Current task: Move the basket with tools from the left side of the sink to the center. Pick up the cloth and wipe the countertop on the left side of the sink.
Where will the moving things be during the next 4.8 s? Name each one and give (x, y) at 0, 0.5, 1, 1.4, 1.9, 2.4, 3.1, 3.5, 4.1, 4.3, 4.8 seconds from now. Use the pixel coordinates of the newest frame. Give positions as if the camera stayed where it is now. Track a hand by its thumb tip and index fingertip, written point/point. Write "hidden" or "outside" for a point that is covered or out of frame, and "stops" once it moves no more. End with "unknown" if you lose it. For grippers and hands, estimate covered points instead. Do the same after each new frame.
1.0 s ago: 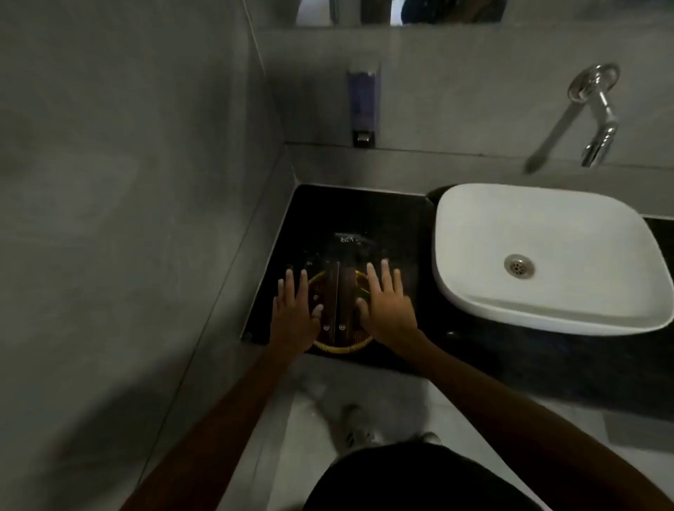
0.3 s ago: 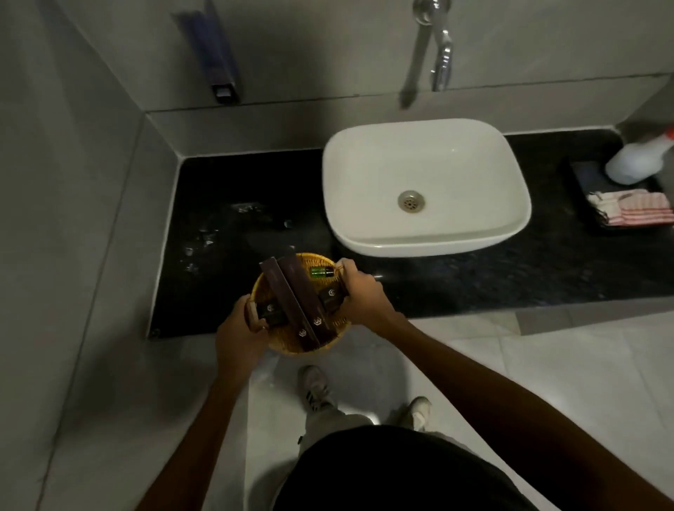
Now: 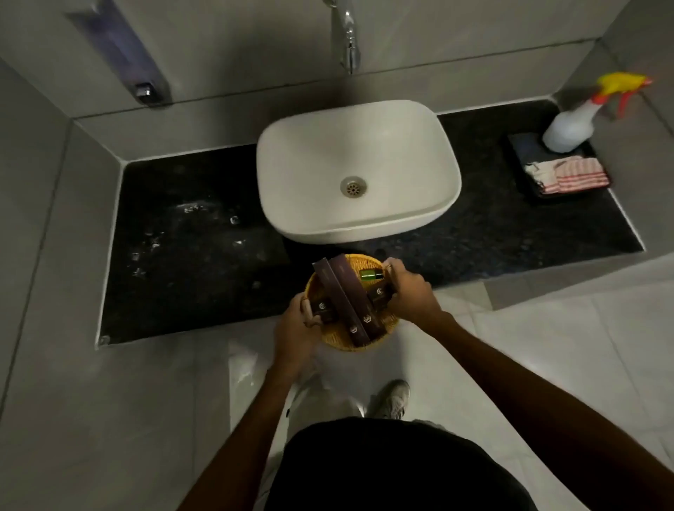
round wicker basket with brown boxes: (351, 301) (364, 275) stops
red and white checked cloth: (568, 175) (568, 175) (575, 163) (557, 173) (561, 156) (366, 170) (257, 287) (233, 224) (171, 211) (172, 206) (165, 228)
left hand: (324, 319)/(317, 298) (361, 284)/(348, 257) (541, 181)/(521, 157) (552, 178)/(536, 162) (537, 179)/(525, 157) (348, 176)/(342, 161) (211, 281)/(201, 266) (205, 279)/(197, 263) (201, 264)/(188, 248) (193, 222)/(180, 195) (179, 210)/(151, 201)
right hand: (385, 298)/(384, 268) (413, 265)/(436, 235) (568, 168)/(591, 169) (573, 168)/(584, 166) (564, 148)/(575, 141) (384, 159)/(378, 147) (241, 274)/(282, 267) (218, 221)/(249, 205) (180, 206)/(197, 181) (214, 226)/(233, 204) (219, 223)/(231, 201)

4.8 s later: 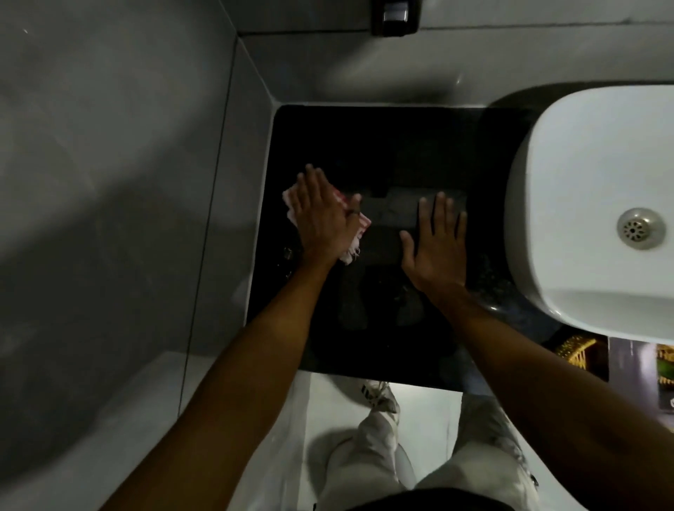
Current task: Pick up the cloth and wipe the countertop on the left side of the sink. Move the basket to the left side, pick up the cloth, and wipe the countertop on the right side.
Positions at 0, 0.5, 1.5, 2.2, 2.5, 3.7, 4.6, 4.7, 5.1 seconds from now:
round wicker basket with brown boxes: (630, 377) (630, 377) (630, 377) (630, 377) (630, 377) (400, 327) (368, 305) stops
red and white checked cloth: (326, 216) (299, 302) (335, 390) (373, 229) (369, 216) (369, 216) (398, 204) (460, 211) outside
left hand: (356, 199)/(316, 175) (308, 274)/(265, 276) (331, 382)/(290, 372) (287, 211)/(347, 224) (324, 240)/(309, 225) (365, 353)/(367, 321) (381, 198)/(388, 194) (436, 200)/(442, 190) outside
right hand: (408, 233)/(430, 201) (407, 234)/(430, 202) (405, 324)/(406, 289) (410, 223)/(416, 210) (422, 232)/(433, 202) (481, 376)/(468, 360) (424, 184)/(421, 197) (503, 187)/(497, 190) outside

